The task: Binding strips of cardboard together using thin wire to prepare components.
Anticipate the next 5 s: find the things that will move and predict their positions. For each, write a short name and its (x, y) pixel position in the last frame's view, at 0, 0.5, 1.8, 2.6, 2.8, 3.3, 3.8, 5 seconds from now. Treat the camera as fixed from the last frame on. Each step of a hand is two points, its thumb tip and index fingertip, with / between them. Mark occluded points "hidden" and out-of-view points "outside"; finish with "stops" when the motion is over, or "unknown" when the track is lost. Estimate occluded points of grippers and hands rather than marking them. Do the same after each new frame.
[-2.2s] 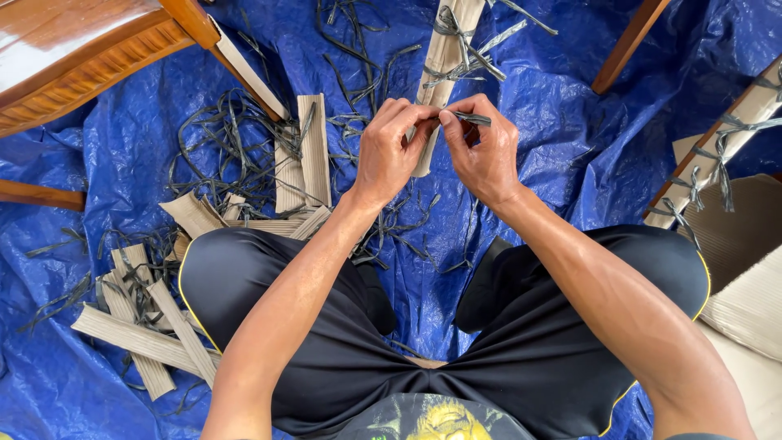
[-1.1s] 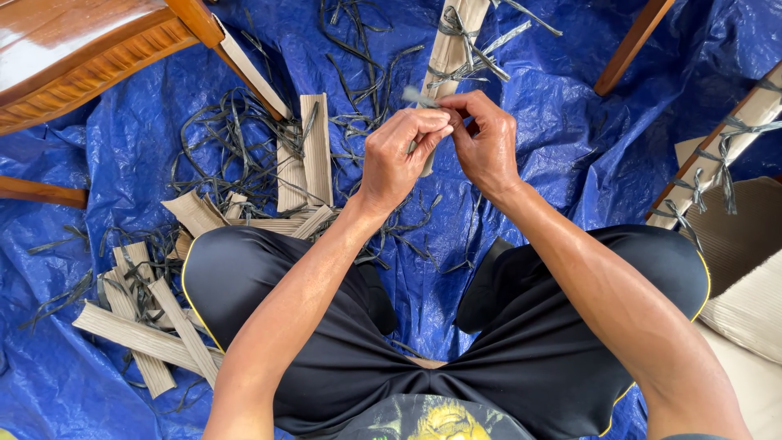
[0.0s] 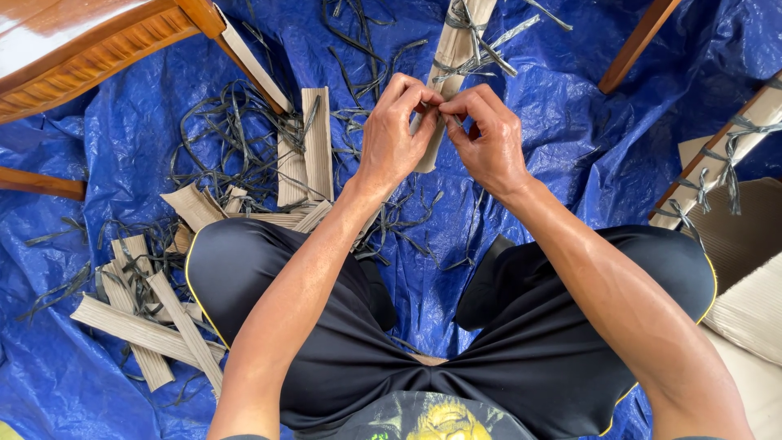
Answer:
grey plastic twine piece: hidden hidden hidden hidden hidden (400, 189) (432, 157) (438, 119)
left hand: (436, 109)/(436, 102) (435, 108)/(434, 102) (429, 101)/(427, 96) (387, 151)/(389, 145) (379, 198)/(378, 199) (394, 199)/(399, 201) (446, 162)/(450, 158) (412, 117)/(411, 114)
right hand: (446, 117)/(446, 108) (444, 113)/(450, 107) (458, 112)/(466, 108) (464, 145)/(481, 134) (464, 166)/(480, 164) (452, 182)/(462, 180) (444, 156)/(445, 175) (458, 130)/(453, 134)

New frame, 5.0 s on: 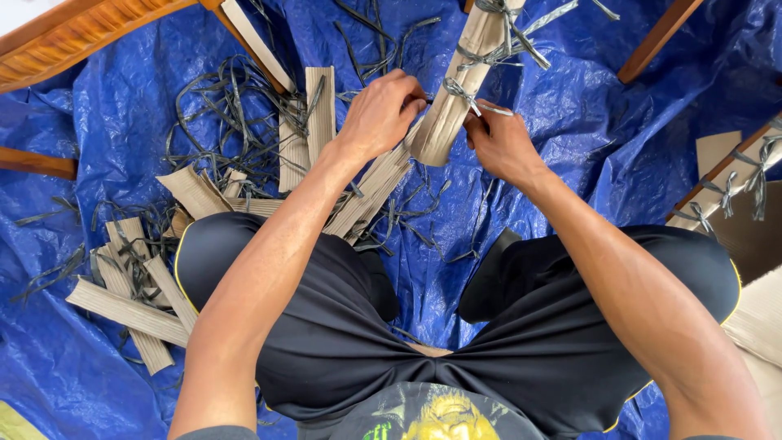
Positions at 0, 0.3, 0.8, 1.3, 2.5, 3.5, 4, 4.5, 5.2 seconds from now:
grey plastic twine piece: (447, 108) (467, 121) (463, 141) (455, 142) (445, 131) (438, 113) (463, 133) (453, 129) (452, 144)
left hand: (421, 106)/(419, 103) (418, 108)/(405, 112) (425, 127)/(415, 129) (435, 143)/(423, 144) (444, 138)/(442, 126) (400, 88)/(407, 97) (457, 140)/(463, 122) (445, 133)/(450, 116) (463, 143)/(478, 126)
right hand: (468, 120)/(463, 124) (477, 132)/(474, 130) (476, 144)/(461, 134) (462, 147)/(453, 135) (455, 144)/(452, 131) (481, 128)/(489, 134) (467, 130)/(476, 136) (453, 130)/(454, 121) (453, 131)/(449, 115)

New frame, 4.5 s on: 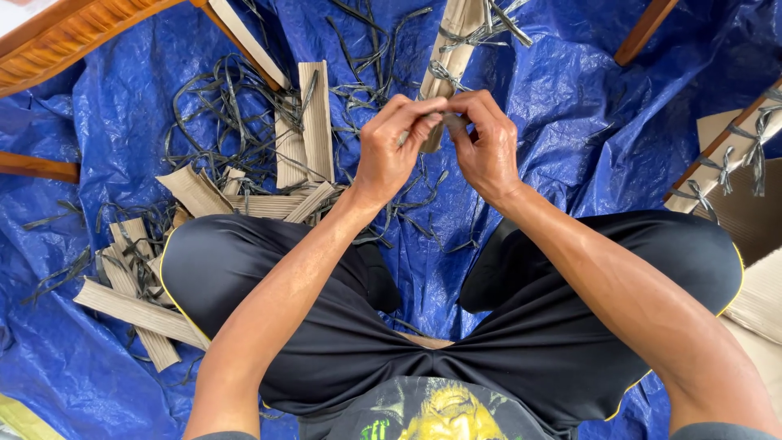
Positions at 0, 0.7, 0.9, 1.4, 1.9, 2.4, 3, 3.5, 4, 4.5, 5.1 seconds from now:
grey plastic twine piece: (445, 116) (443, 131) (439, 118) (434, 104) (433, 107) (445, 109) (435, 100) (444, 97) stops
grey plastic twine piece: hidden hidden hidden hidden hidden hidden hidden hidden (393, 217) (432, 194) (470, 136)
left hand: (437, 120)/(442, 103) (456, 130)/(470, 112) (464, 116)/(467, 85) (429, 110)/(421, 108) (436, 110)/(430, 102) (442, 95)/(435, 102) (425, 87)/(426, 93) (400, 113)/(403, 113) (397, 245)/(388, 234) (422, 176)/(430, 176) (401, 138)/(419, 142)
right hand: (446, 117)/(447, 108) (446, 118)/(442, 102) (448, 117)/(446, 108) (443, 102)/(444, 107) (445, 113)/(446, 102) (448, 112)/(457, 105) (458, 108)/(466, 108) (471, 136)/(493, 116) (479, 191)/(497, 187) (440, 204)/(435, 210) (475, 135)/(465, 138)

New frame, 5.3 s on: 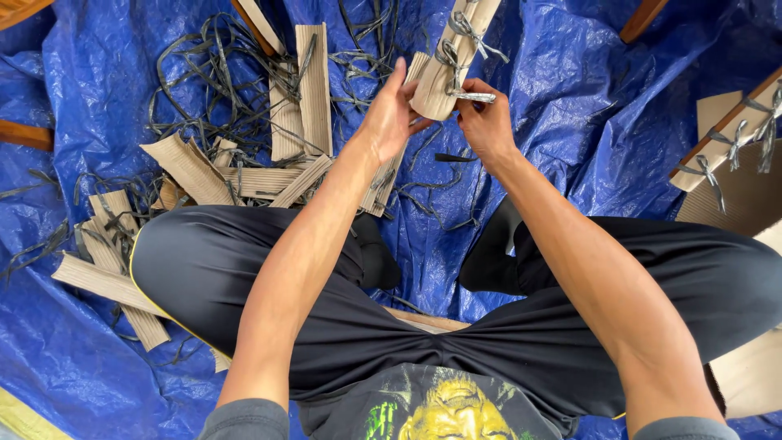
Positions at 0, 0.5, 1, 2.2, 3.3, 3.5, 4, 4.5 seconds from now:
grey plastic twine piece: (459, 122) (426, 72) (431, 83) (420, 102) (447, 100) (432, 110) (439, 104) (441, 97)
left hand: (400, 64)/(436, 80) (417, 59)/(431, 59) (409, 72)/(413, 69) (429, 109)/(430, 98) (432, 94)/(438, 85) (423, 108)/(421, 101) (420, 97)/(420, 76) (415, 98)/(423, 70)
right hand: (455, 94)/(449, 94) (457, 106)/(451, 110) (474, 124)/(458, 128) (445, 118)/(440, 101) (438, 108)/(437, 106) (436, 115)/(436, 107) (442, 110)/(448, 103) (447, 105)/(454, 101)

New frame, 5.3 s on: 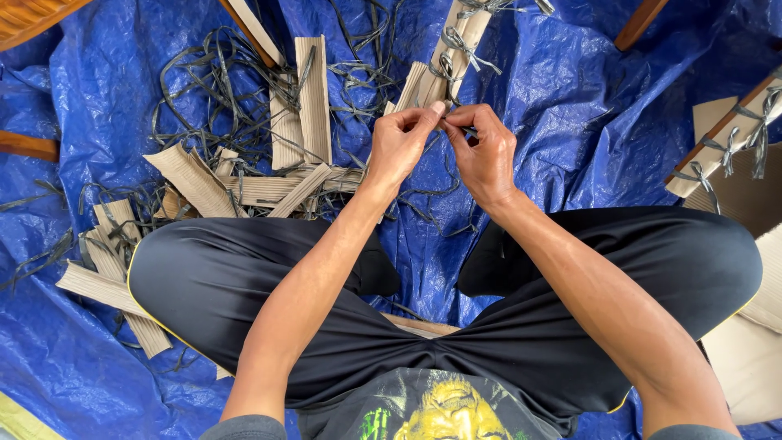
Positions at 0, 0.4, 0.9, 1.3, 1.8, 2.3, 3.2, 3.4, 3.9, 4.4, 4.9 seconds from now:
grey plastic twine piece: (444, 116) (440, 107) (440, 101) (442, 116) (439, 110) (424, 125) (443, 106) (440, 105) (440, 102) (434, 109) (431, 108)
left hand: (438, 110)/(439, 121) (409, 95)/(412, 97) (396, 81)/(399, 83) (438, 117)/(439, 107) (426, 115)/(429, 101) (435, 136)/(447, 113) (430, 115)/(431, 93) (432, 110)/(427, 104) (433, 114)/(429, 106) (429, 114)/(423, 106) (428, 119)/(416, 112)
right hand: (445, 122)/(455, 119) (458, 118)/(470, 119) (467, 119)/(474, 124) (446, 117)/(452, 115) (443, 116)/(440, 108) (439, 124)/(432, 107) (442, 104)/(440, 102) (443, 104)/(445, 102) (442, 103)/(453, 104) (437, 122)/(439, 104) (438, 117)/(443, 109)

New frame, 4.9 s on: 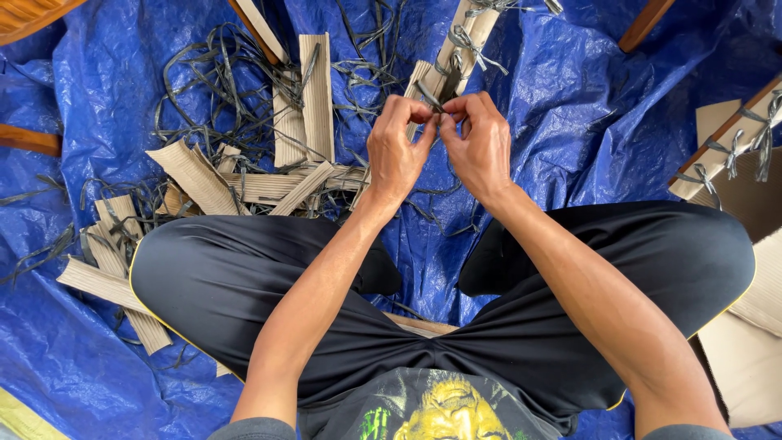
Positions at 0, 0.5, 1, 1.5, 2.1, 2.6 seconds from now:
left hand: (435, 118)/(423, 111) (433, 123)/(427, 110) (443, 115)/(434, 111) (444, 115)/(439, 108) (435, 117)/(434, 109) (418, 112)/(416, 105)
right hand: (445, 116)/(450, 109) (437, 110)/(441, 115) (445, 108)/(450, 113) (451, 101)/(460, 105) (452, 92)/(463, 91) (490, 85)/(495, 93)

